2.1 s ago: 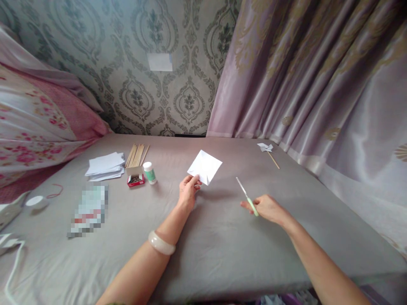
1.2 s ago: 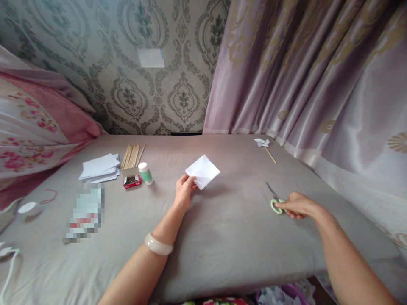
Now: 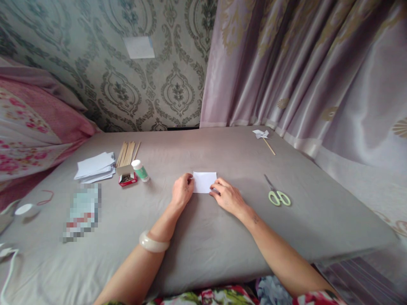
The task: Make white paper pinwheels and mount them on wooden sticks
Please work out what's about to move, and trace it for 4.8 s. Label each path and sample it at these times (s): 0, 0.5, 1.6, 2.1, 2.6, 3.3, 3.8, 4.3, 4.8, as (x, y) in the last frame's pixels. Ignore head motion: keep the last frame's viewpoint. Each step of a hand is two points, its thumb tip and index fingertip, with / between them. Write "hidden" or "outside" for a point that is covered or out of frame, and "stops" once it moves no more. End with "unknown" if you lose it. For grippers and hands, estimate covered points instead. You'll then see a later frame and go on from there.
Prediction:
green and white glue stick: (141, 171) (141, 171) (167, 167) (207, 176) (231, 169) (208, 172) (208, 173) (207, 173) (216, 169)
left hand: (193, 181)/(195, 178) (189, 175)/(189, 174) (173, 171)/(170, 169) (212, 181)/(211, 177) (193, 177)/(194, 175) (206, 195)/(207, 195) (208, 196)/(209, 190) stops
right hand: (211, 193)/(209, 191) (214, 190)/(211, 190) (217, 184)/(213, 184) (213, 187)/(212, 177) (236, 165)/(236, 167) (203, 172)/(205, 167) (202, 175)/(206, 172) (203, 174)/(205, 172) (210, 170)/(214, 171)

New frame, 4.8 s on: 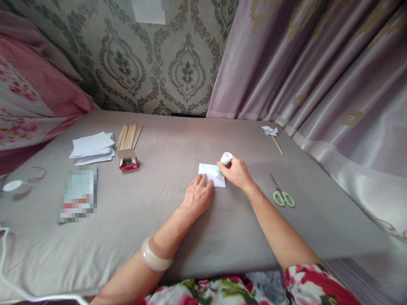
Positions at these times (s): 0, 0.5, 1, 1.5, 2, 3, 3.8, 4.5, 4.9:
green and white glue stick: (223, 163) (216, 165) (215, 165) (216, 165) (215, 166) (215, 164) (214, 165) (214, 165) (234, 151)
right hand: (217, 163)/(221, 165) (211, 164)/(214, 165) (210, 166)/(212, 165) (211, 166)/(212, 164) (210, 168)/(211, 165) (210, 167)/(212, 165) (210, 167)/(211, 165) (210, 168)/(210, 165) (233, 149)/(232, 148)

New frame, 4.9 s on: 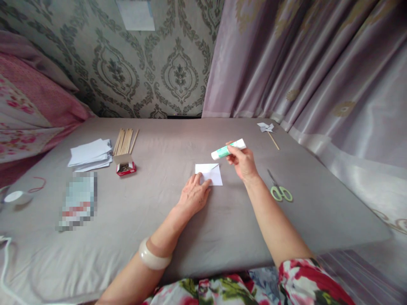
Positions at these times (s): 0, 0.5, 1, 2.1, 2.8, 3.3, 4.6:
green and white glue stick: (228, 150) (221, 150) (195, 142) hidden (136, 160) stops
left hand: (208, 190)/(211, 182) (212, 167)/(208, 158) (204, 152)/(197, 143) unknown
right hand: (227, 148)/(226, 147) (230, 154)/(229, 154) (244, 149)/(236, 155) (218, 186)/(216, 184) (218, 186)/(215, 184) (220, 183)/(215, 183) (208, 188)/(207, 183)

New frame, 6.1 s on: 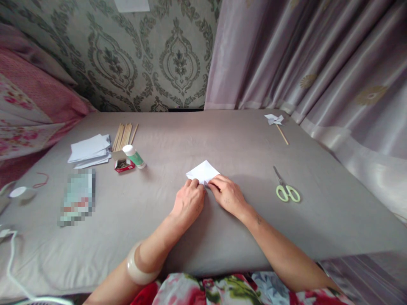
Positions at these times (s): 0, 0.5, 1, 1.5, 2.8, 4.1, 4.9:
left hand: (203, 191)/(202, 194) (204, 193)/(204, 195) (203, 192)/(205, 188) stops
right hand: (210, 184)/(207, 187) (210, 180)/(209, 177) (209, 180)/(209, 174) (208, 179)/(207, 179) (209, 179)/(207, 180) (209, 180)/(204, 178) (215, 176)/(208, 175)

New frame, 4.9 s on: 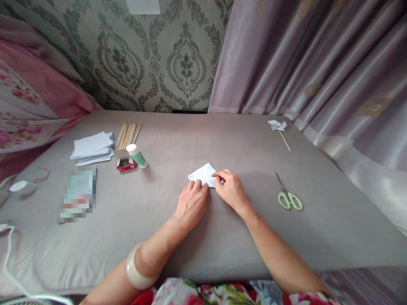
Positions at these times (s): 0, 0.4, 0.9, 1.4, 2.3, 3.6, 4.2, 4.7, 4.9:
left hand: (204, 194)/(207, 190) (204, 194)/(207, 189) (204, 194)/(207, 190) (204, 194)/(207, 190) (204, 191)/(202, 191) (208, 198)/(210, 198) (200, 182)/(205, 182) (201, 189)/(207, 190) (202, 191)/(207, 193)
right hand: (217, 179)/(210, 178) (212, 182)/(205, 180) (216, 179)/(209, 178) (211, 182)/(205, 182) (224, 179)/(221, 178) (215, 193)/(210, 188) (213, 188)/(207, 181) (209, 190)/(206, 192) (210, 188)/(207, 190)

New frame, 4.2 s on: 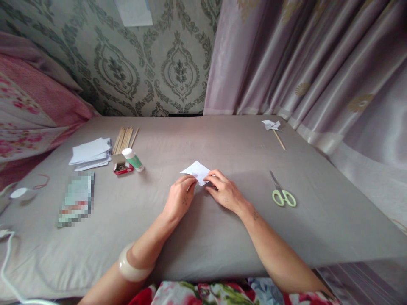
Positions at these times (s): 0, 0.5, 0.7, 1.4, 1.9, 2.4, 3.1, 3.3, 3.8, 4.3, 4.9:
left hand: (195, 183)/(200, 182) (196, 189)/(202, 190) (197, 192)/(202, 194) (203, 196)/(202, 200) (208, 196)/(205, 192) (208, 195)/(206, 188) (208, 195)/(206, 189) (207, 195)/(206, 189) (207, 195)/(206, 189) (207, 194)/(206, 189) (204, 195)/(205, 192)
right hand: (207, 188)/(202, 182) (204, 191)/(201, 192) (205, 188)/(202, 191) (206, 183)/(205, 182) (207, 182)/(207, 179) (207, 182)/(207, 178) (207, 181)/(205, 181) (207, 181)/(205, 182) (207, 181)/(203, 182) (206, 181)/(203, 183) (207, 186)/(202, 186)

